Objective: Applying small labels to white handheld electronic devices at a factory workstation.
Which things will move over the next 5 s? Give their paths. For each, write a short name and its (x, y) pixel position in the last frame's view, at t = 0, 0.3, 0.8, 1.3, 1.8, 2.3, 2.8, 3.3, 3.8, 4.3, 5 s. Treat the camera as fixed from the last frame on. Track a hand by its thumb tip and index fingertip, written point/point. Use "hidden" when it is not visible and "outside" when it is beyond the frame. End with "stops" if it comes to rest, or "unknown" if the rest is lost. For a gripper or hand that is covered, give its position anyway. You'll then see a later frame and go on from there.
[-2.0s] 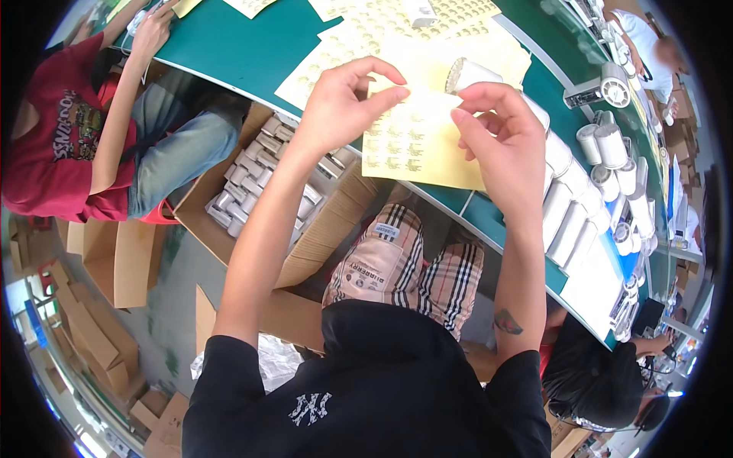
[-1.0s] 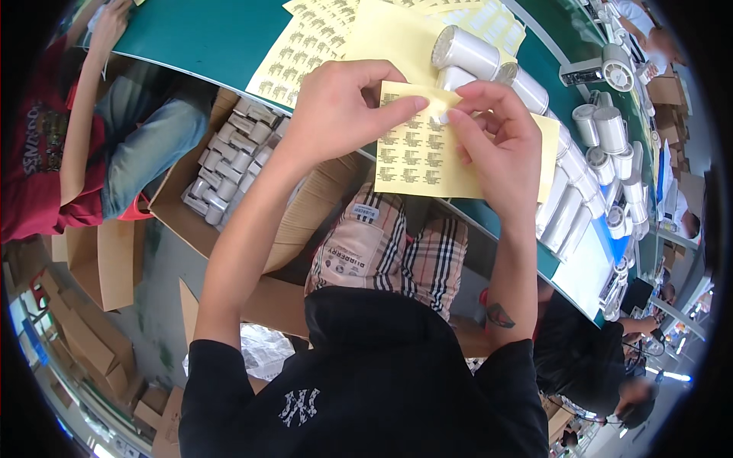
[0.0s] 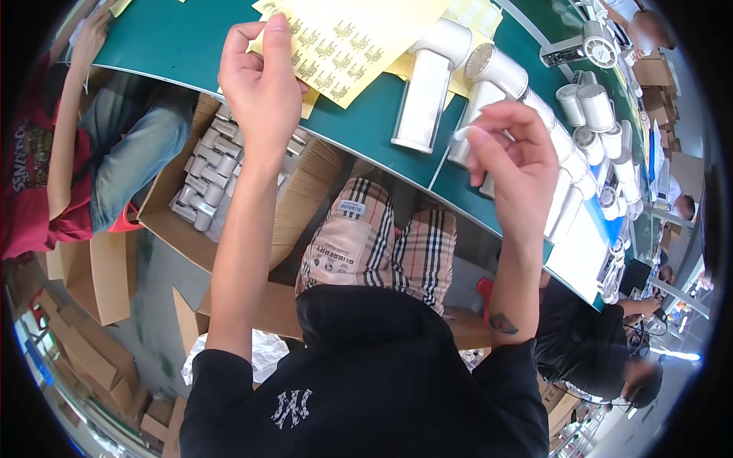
yellow label sheet, partly used: (349, 40) (354, 49) (353, 65) (352, 70) (352, 46) (517, 108) (605, 293) (578, 255) (579, 249) (584, 256) (584, 256)
small peeled label: (462, 134) (439, 131) (434, 129) (432, 129) (444, 113) (608, 267) (617, 331) (572, 233) hidden hidden hidden
pair of white handheld fans: (572, 195) (572, 195) (572, 195) (572, 195) (572, 195) (572, 195) (572, 195) (572, 195) (572, 195) (556, 178) (577, 82)
left hand: (280, 19)/(283, 31) (287, 19)/(290, 31) (285, 12)/(296, 20) (286, 11)/(300, 19) (285, 17)/(286, 29) (475, 56)/(474, 74) (613, 264)/(604, 255) (576, 231)/(583, 214) (562, 244)/(572, 230) (428, 110)/(426, 82) (187, 14)/(179, 14)
right hand: (475, 134)/(483, 111) (450, 129)/(454, 107) (447, 129)/(450, 109) (446, 129)/(448, 112) (454, 131)/(455, 117) (606, 271)/(617, 273) (618, 333)/(623, 334) (574, 234)/(580, 228) (575, 228)/(579, 223) (542, 200)/(564, 191) (555, 159)/(589, 111)

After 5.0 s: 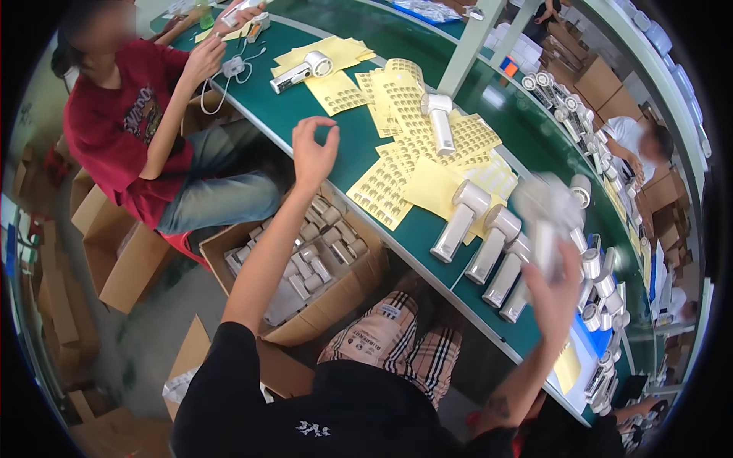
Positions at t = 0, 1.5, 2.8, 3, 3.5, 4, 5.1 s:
white handheld fan: (460, 218) (469, 216) (310, 87) (313, 90) (304, 76) (314, 80) (314, 80)
white handheld fan: (493, 243) (493, 243) (493, 243) (493, 243) (493, 243) (510, 231) (379, 86)
pair of white handheld fans: (515, 277) (524, 275) (330, 111) (341, 110) (351, 116) stops
pair of white handheld fans: (547, 223) (388, 100) stops
left hand: (335, 130)/(329, 126) (451, 242)/(462, 216) (297, 112)/(285, 92) (301, 115)/(292, 96) (290, 101)/(279, 83) (478, 269)/(473, 227) (370, 125)/(360, 117)
right hand: (527, 269)/(552, 239) (503, 291)/(525, 282) (317, 142)/(334, 119) (326, 127)/(345, 106) (494, 247)/(521, 242) (494, 267)/(501, 250) (448, 275)/(452, 259)

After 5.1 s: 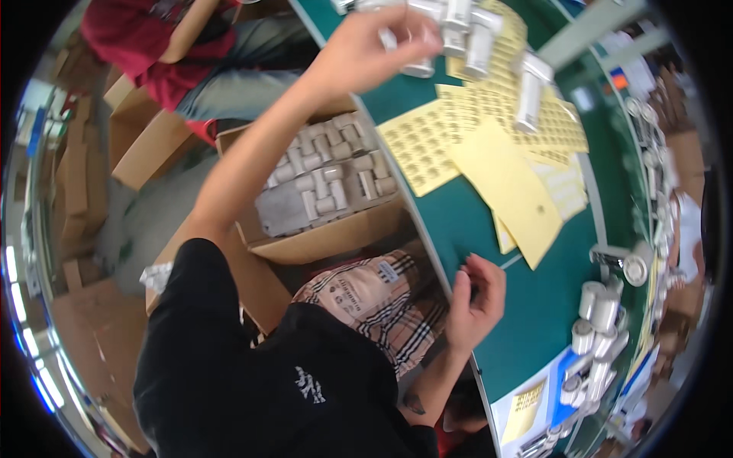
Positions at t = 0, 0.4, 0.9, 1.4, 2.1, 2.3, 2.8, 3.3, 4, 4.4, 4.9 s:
white handheld fan: hidden hidden hidden (268, 170) (502, 319) (523, 329) (536, 338) (534, 343) (535, 350) (533, 355) (538, 378)
white handheld fan: hidden hidden hidden (275, 203) (452, 357) (477, 363) (531, 281) (521, 292) (532, 328) (533, 337) (538, 355)
left hand: (429, 51)/(420, 38) (324, 195)/(310, 191) (330, 204)/(314, 205) (274, 187)/(277, 185) (432, 391)/(469, 366) (460, 398)/(494, 363) (532, 322)/(537, 288) (507, 328)/(545, 307) (492, 359)/(540, 339) (494, 368)/(537, 350) (492, 387)/(537, 361)
right hand: (459, 274)/(472, 258) (455, 274)/(465, 260) (448, 296)/(462, 281) (444, 272)/(456, 261) (459, 374)/(500, 339) (481, 370)/(520, 335) (531, 357)/(528, 339) (527, 366)/(529, 360) (506, 372)/(533, 367) (506, 369)/(537, 368) (530, 392)/(551, 387)

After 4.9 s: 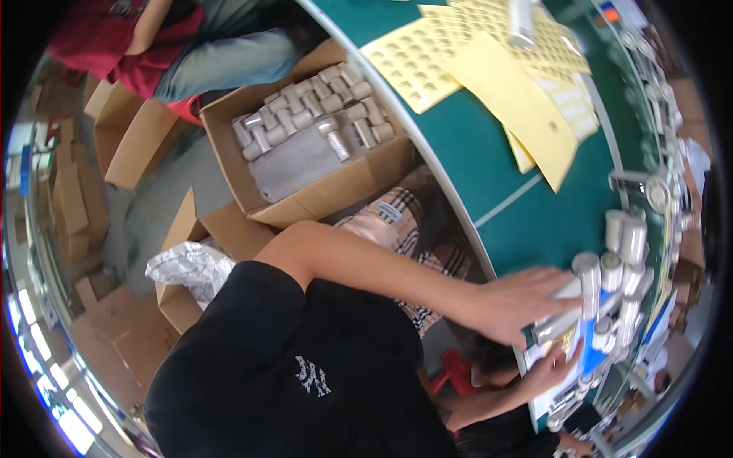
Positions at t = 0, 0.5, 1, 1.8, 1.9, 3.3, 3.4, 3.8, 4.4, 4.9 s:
white handheld fan: (567, 324) (570, 319) (573, 312) (573, 312) (573, 312) (573, 309) (573, 311) (565, 319) (573, 307) (573, 307)
white handheld fan: (333, 139) hidden hidden (513, 199) (520, 202) (559, 245) (558, 250) (563, 265) stops
left hand: (523, 334)/(570, 301) (345, 150)/(331, 158) (331, 146)/(328, 148) (478, 246)/(507, 203) (494, 245)/(526, 208) (530, 287)/(570, 250) (527, 294)/(567, 255) (533, 306)/(571, 263) (355, 125)/(346, 122) (391, 64)/(382, 63)
right hand: (560, 339)/(582, 334) (420, 329)/(432, 295) (407, 286)/(412, 262) (481, 323)/(502, 297) (491, 327)/(514, 304) (538, 318)/(564, 310) (537, 319)/(563, 311) (545, 328)/(566, 317) (416, 376)/(406, 351) (417, 333)/(414, 311)

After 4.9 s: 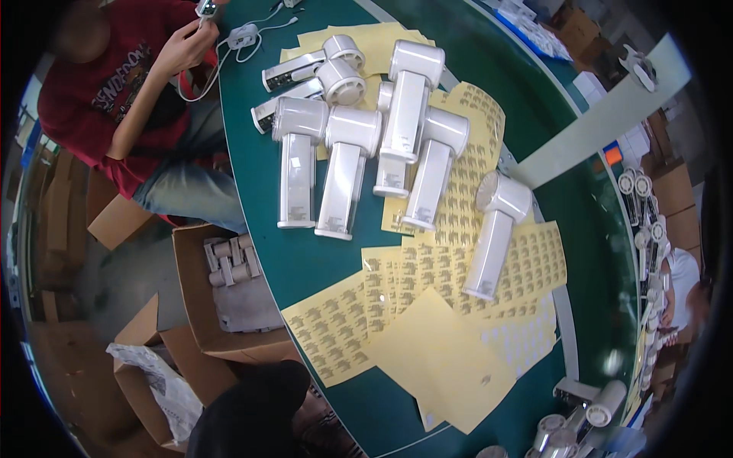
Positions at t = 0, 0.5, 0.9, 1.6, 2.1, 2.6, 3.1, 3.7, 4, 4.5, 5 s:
white handheld fan: hidden (304, 293) (263, 450) outside outside outside outside (499, 424) (490, 421) (477, 429) outside
white handheld fan: hidden (305, 315) (305, 406) outside (471, 438) (471, 431) (356, 436) (247, 324) (269, 312) (264, 312) (257, 316)
left hand: (367, 220)/(360, 214) (309, 304)/(308, 294) (273, 449)/(292, 422) outside (445, 454)/(471, 428) (444, 444)/(472, 420) outside/(334, 405) (229, 336)/(233, 295) (256, 318)/(255, 290) (252, 319)/(252, 291) (241, 323)/(244, 291)
right hand: outside outside/(307, 445) (265, 455)/(291, 428) outside outside outside outside (487, 456)/(505, 449) (468, 451)/(493, 439) (457, 447)/(493, 434) outside/(469, 443)

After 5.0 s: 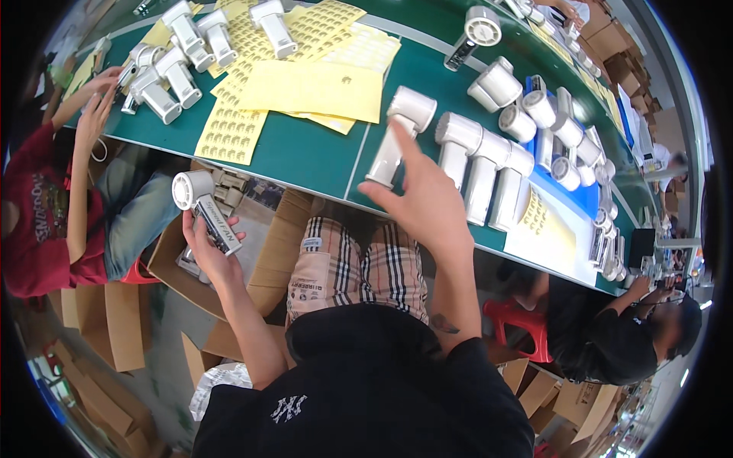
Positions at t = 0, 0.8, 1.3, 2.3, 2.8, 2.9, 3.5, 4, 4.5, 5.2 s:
white handheld fan: (399, 134) (395, 140) (400, 140) (416, 144) stops
white handheld fan: (206, 210) (202, 221) (220, 211) (207, 210) (337, 151) (359, 137) (377, 126) (375, 132) stops
left hand: (197, 219)/(189, 206) (197, 234)/(184, 218) (216, 228)/(202, 207) (196, 231)/(185, 205) (363, 197)/(301, 142) (381, 180)/(331, 128) (384, 161)/(379, 128) (205, 209)/(208, 206) (233, 224)/(228, 223) (254, 249)/(244, 235)
right hand: (370, 189)/(402, 128) (378, 201)/(373, 162) (389, 197)/(382, 159) (397, 206)/(393, 172) (388, 244)/(384, 192) (384, 237)/(385, 181) (470, 245)/(473, 208) (516, 260)/(513, 245) (444, 274)/(435, 249) (473, 336)/(473, 336)

